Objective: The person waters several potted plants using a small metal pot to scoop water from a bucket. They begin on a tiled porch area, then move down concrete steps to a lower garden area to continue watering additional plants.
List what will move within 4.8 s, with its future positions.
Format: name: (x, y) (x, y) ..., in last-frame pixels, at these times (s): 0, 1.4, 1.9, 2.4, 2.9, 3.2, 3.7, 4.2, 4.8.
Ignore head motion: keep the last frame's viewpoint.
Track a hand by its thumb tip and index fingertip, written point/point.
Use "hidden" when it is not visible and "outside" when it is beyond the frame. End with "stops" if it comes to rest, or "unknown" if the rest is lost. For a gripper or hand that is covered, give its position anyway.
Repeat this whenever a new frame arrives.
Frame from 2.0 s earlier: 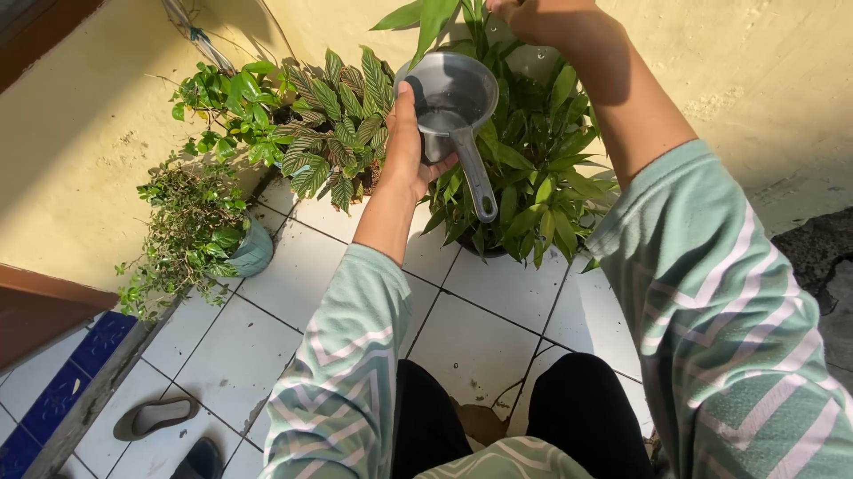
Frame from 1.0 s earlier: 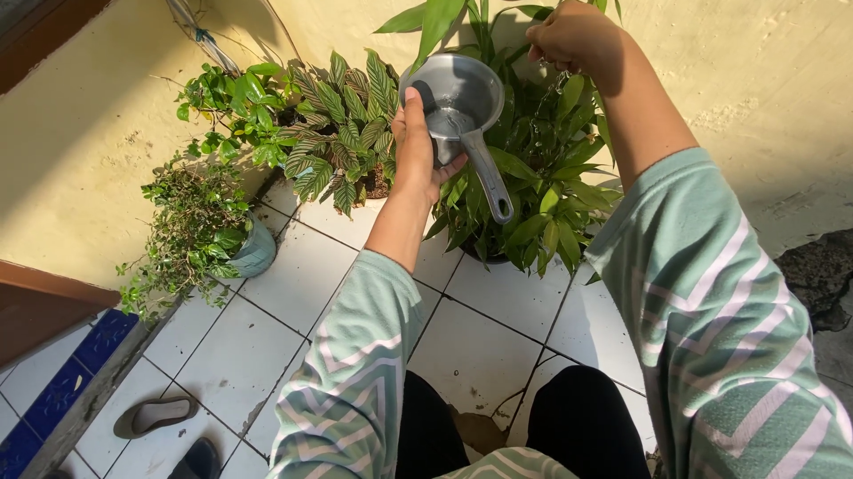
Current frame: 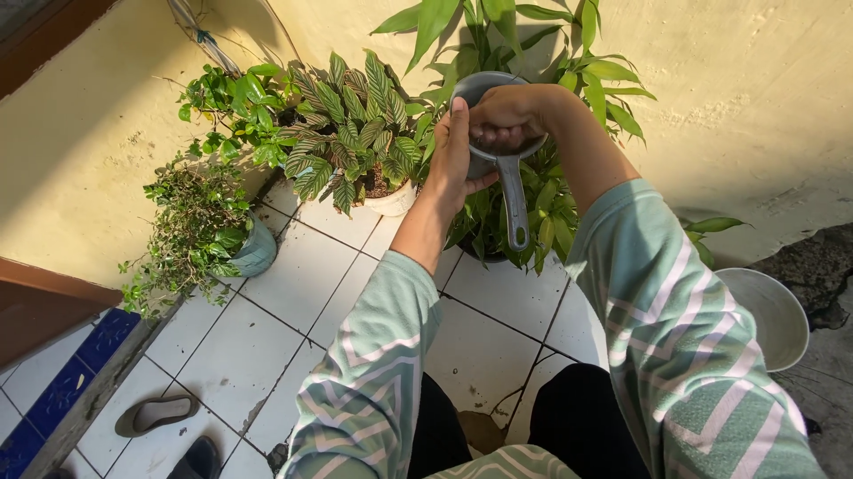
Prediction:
small gray handled scoop pot: (493, 138) (487, 130) (453, 123) (445, 119) (499, 124) (479, 125) (405, 120) (369, 106) (465, 112)
left hand: (454, 101)/(464, 111) (453, 100)/(451, 105) (407, 105)/(419, 117) (398, 100)/(413, 114) (465, 91)/(462, 100) (432, 101)/(448, 118) (351, 109)/(374, 118) (310, 96)/(342, 107) (421, 67)/(428, 85)
right hand: (463, 126)/(485, 136) (460, 128)/(463, 144) (516, 66)/(544, 82) (536, 33)/(524, 38) (464, 130)/(469, 149) (465, 75)/(490, 87) (515, 29)/(507, 45) (511, 17)/(503, 23) (449, 124)/(455, 140)

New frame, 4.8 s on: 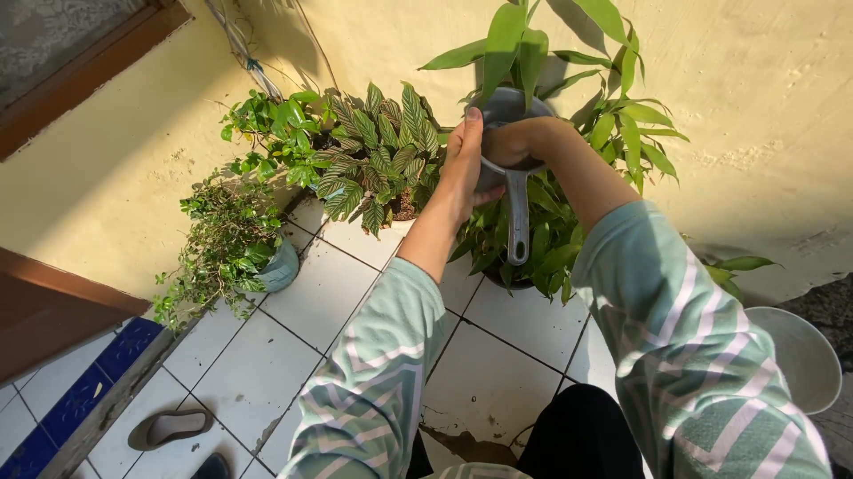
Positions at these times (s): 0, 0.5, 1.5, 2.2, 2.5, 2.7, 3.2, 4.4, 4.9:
small gray handled scoop pot: (510, 149) (487, 126) (483, 142) (474, 124) (487, 140) (482, 150) (434, 144) (515, 152) (496, 148)
left hand: (475, 107)/(474, 122) (443, 94)/(467, 114) (445, 93)/(463, 113) (427, 97)/(452, 114) (450, 92)/(464, 115) (453, 109)/(458, 121) (389, 117)/(415, 135) (483, 98)/(481, 121) (452, 108)/(468, 137)
right hand: (488, 157)/(493, 173) (554, 86)/(556, 107) (479, 119)/(490, 131) (539, 72)/(536, 77) (503, 139)/(504, 154) (488, 154)/(486, 154) (528, 89)/(535, 107) (499, 140)/(512, 154) unknown

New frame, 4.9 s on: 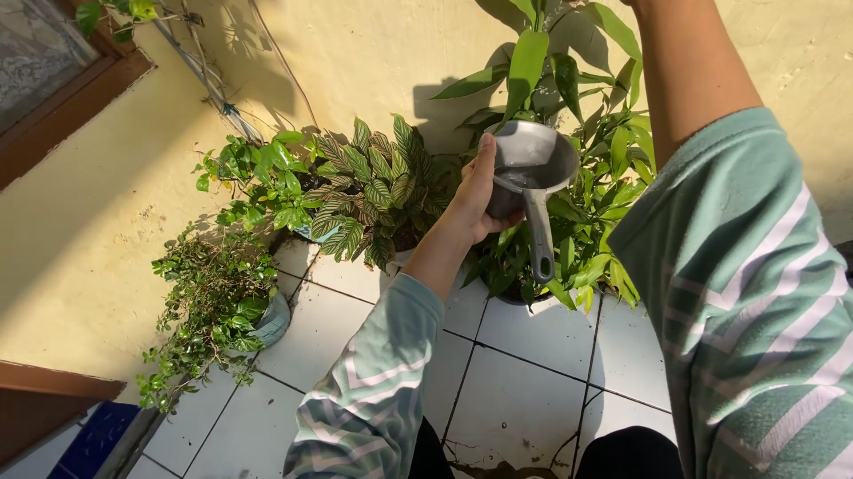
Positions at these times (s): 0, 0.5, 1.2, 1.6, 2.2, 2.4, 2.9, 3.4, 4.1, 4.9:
small gray handled scoop pot: (528, 169) (524, 172) (513, 155) (480, 149) (539, 164) (534, 166) (476, 142) (585, 166) outside (739, 329)
left hand: (489, 135)/(489, 160) (484, 132)/(494, 160) (473, 125)/(475, 139) (440, 124)/(461, 138) (512, 125)/(504, 136) (514, 126)/(495, 133) (439, 118)/(446, 135) (558, 140)/(548, 159) (779, 280)/(756, 276) (679, 336)/(679, 342)

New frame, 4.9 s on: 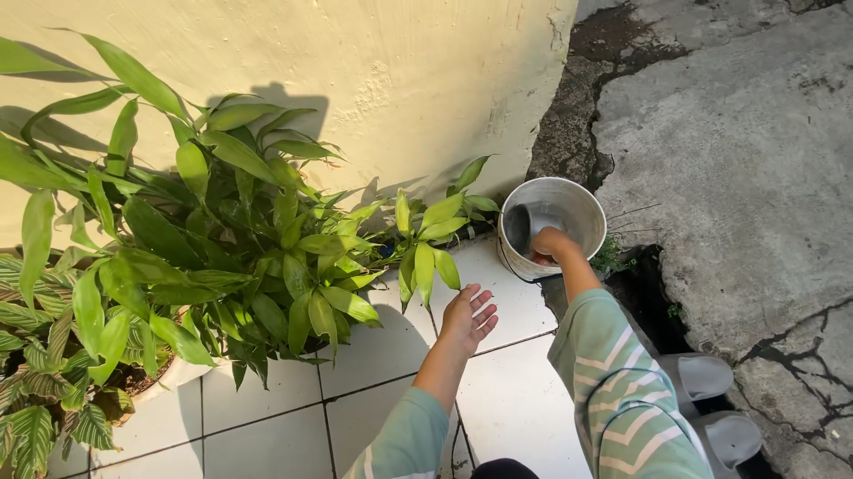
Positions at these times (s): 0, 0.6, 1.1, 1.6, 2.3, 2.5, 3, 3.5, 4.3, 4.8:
small gray handled scoop pot: (529, 230) (556, 229) (507, 195) (122, 279) outside outside outside outside outside outside
left hand: (472, 286)/(479, 288) (469, 272)/(496, 274) (392, 215)/(416, 191) (40, 320)/(119, 278) outside outside outside outside outside outside
right hand: (532, 250)/(531, 258) (580, 258)/(575, 250) (564, 241)/(544, 245) (226, 302)/(226, 302) outside outside outside outside outside outside

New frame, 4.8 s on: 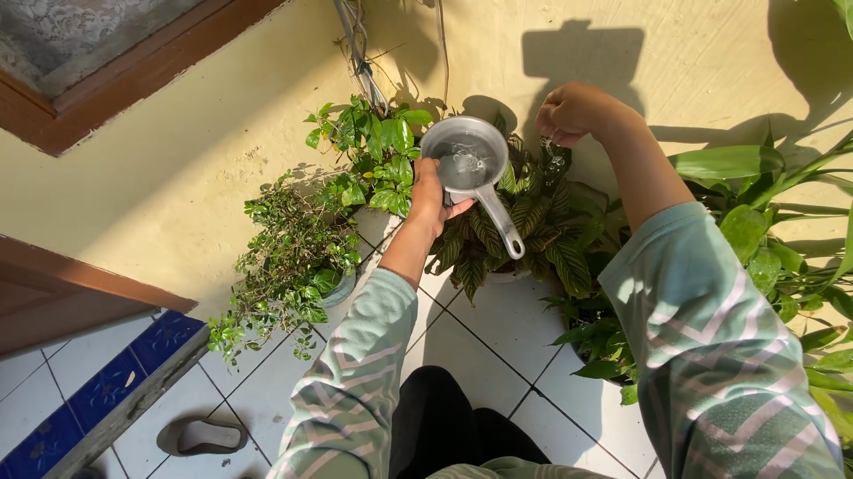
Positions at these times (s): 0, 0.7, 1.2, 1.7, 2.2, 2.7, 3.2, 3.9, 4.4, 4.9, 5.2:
small gray handled scoop pot: (465, 161) (485, 176) (455, 163) (477, 170) (451, 177) (443, 172) (477, 182) (451, 177) (470, 182) (475, 183) (458, 173)
left hand: (429, 161)/(444, 163) (459, 170)/(459, 168) (430, 164)/(429, 163) (451, 161)/(455, 164) (426, 176)/(427, 176) (412, 174)/(422, 175) (451, 178)/(454, 180) (424, 177)/(423, 174) (443, 175)/(444, 173) (447, 181)/(449, 179) (431, 174)/(430, 170)
right hand: (552, 110)/(540, 128) (473, 127)/(489, 137) (533, 102)/(537, 117) (465, 162)/(460, 164) (490, 106)/(497, 126) (494, 88)/(478, 92) (458, 146)/(466, 162) (528, 112)/(528, 129) (455, 162)/(453, 167) (469, 141)/(485, 151) (510, 110)/(518, 130)

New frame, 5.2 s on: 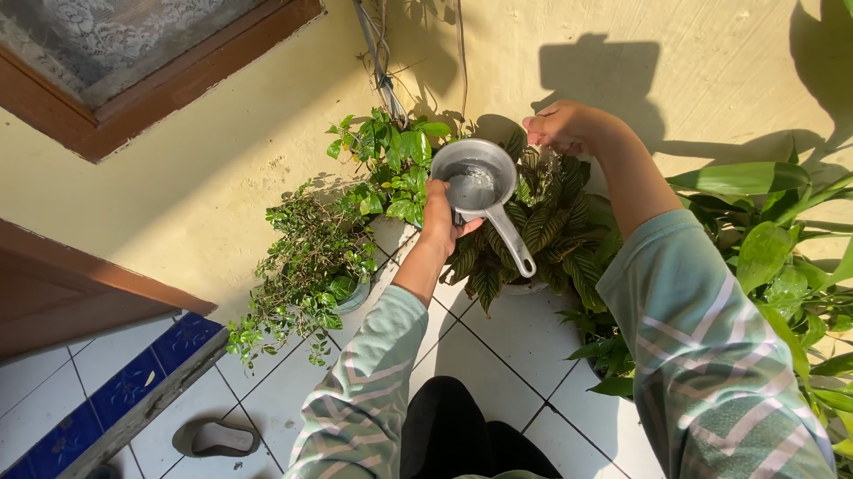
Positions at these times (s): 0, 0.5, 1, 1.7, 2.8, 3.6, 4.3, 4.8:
small gray handled scoop pot: (475, 182) (467, 165) (501, 186) (476, 188) (369, 124) (374, 121) (246, 177) (207, 246)
left hand: (448, 182)/(447, 179) (435, 168)/(444, 167) (473, 181)/(473, 177) (451, 189)/(446, 182) (349, 131)/(342, 127) (350, 128)/(361, 134) (219, 186)/(234, 195) (179, 259)/(195, 262)
right hand: (527, 121)/(535, 141) (541, 96)/(543, 107) (483, 179)/(481, 186) (555, 125)/(560, 144) (381, 63)/(382, 77) (364, 130)/(364, 136) (242, 120)/(260, 127) (217, 195)/(217, 200)

